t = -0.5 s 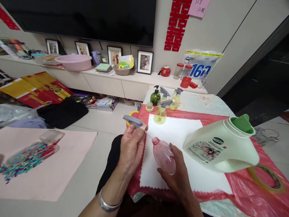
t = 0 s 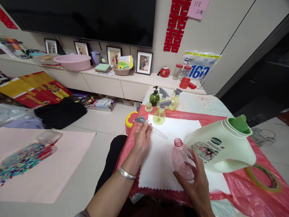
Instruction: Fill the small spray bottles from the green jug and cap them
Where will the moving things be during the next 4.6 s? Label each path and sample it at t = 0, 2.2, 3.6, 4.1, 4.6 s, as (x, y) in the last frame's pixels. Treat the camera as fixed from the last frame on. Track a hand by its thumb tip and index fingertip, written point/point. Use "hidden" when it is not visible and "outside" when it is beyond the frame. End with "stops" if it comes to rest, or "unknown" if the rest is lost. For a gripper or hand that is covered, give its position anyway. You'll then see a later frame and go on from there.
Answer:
pink translucent spray bottle: (183, 161) (158, 139) hidden (159, 139) (159, 139)
pale green detergent jug: (219, 146) (216, 147) (210, 155) (210, 154) (209, 153)
left hand: (149, 121)/(145, 122) (163, 148)/(154, 131) unknown
right hand: (178, 168)/(192, 150) (231, 156)/(237, 153) (225, 152)/(216, 143) (224, 150)/(216, 142) (222, 147)/(215, 139)

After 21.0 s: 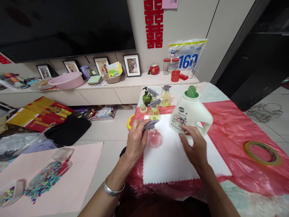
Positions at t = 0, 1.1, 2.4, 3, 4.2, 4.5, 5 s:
gray and pink trigger spray head: (151, 125) (154, 128) stops
left hand: (146, 128)/(151, 120) (148, 130)/(154, 124) (150, 135)/(151, 130) (157, 133)/(152, 131) (152, 135)/(150, 130) (152, 135)/(152, 132) (151, 134)/(151, 133)
right hand: (183, 134)/(182, 127) (154, 133)/(152, 132) (153, 133)/(153, 130) (154, 134)/(155, 131) (156, 135)/(153, 130) (155, 136)/(153, 131) (154, 136)/(153, 132)

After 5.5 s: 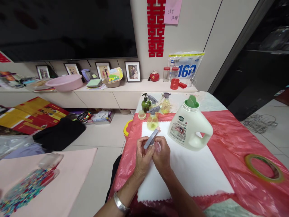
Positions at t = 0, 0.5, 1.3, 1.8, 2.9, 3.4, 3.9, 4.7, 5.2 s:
pink translucent spray bottle: (154, 149) (153, 151) (153, 151) (153, 151) (153, 150) (152, 154) (159, 167) (232, 142) (219, 118)
gray and pink trigger spray head: (152, 139) (151, 139) (152, 139) (151, 140) (152, 139) (152, 141) (158, 151) (264, 130) (234, 107)
left hand: (153, 145)/(148, 140) (152, 143)/(149, 141) (150, 145)/(148, 142) (149, 147)/(146, 140) (153, 152)/(147, 138) (156, 160)/(148, 143) unknown
right hand: (154, 145)/(154, 143) (152, 146)/(149, 143) (152, 147)/(151, 142) (151, 148)/(148, 145) (151, 148)/(148, 145) (149, 149)/(151, 143) (154, 177)/(153, 154) (226, 140)/(239, 131) (213, 115)/(226, 110)

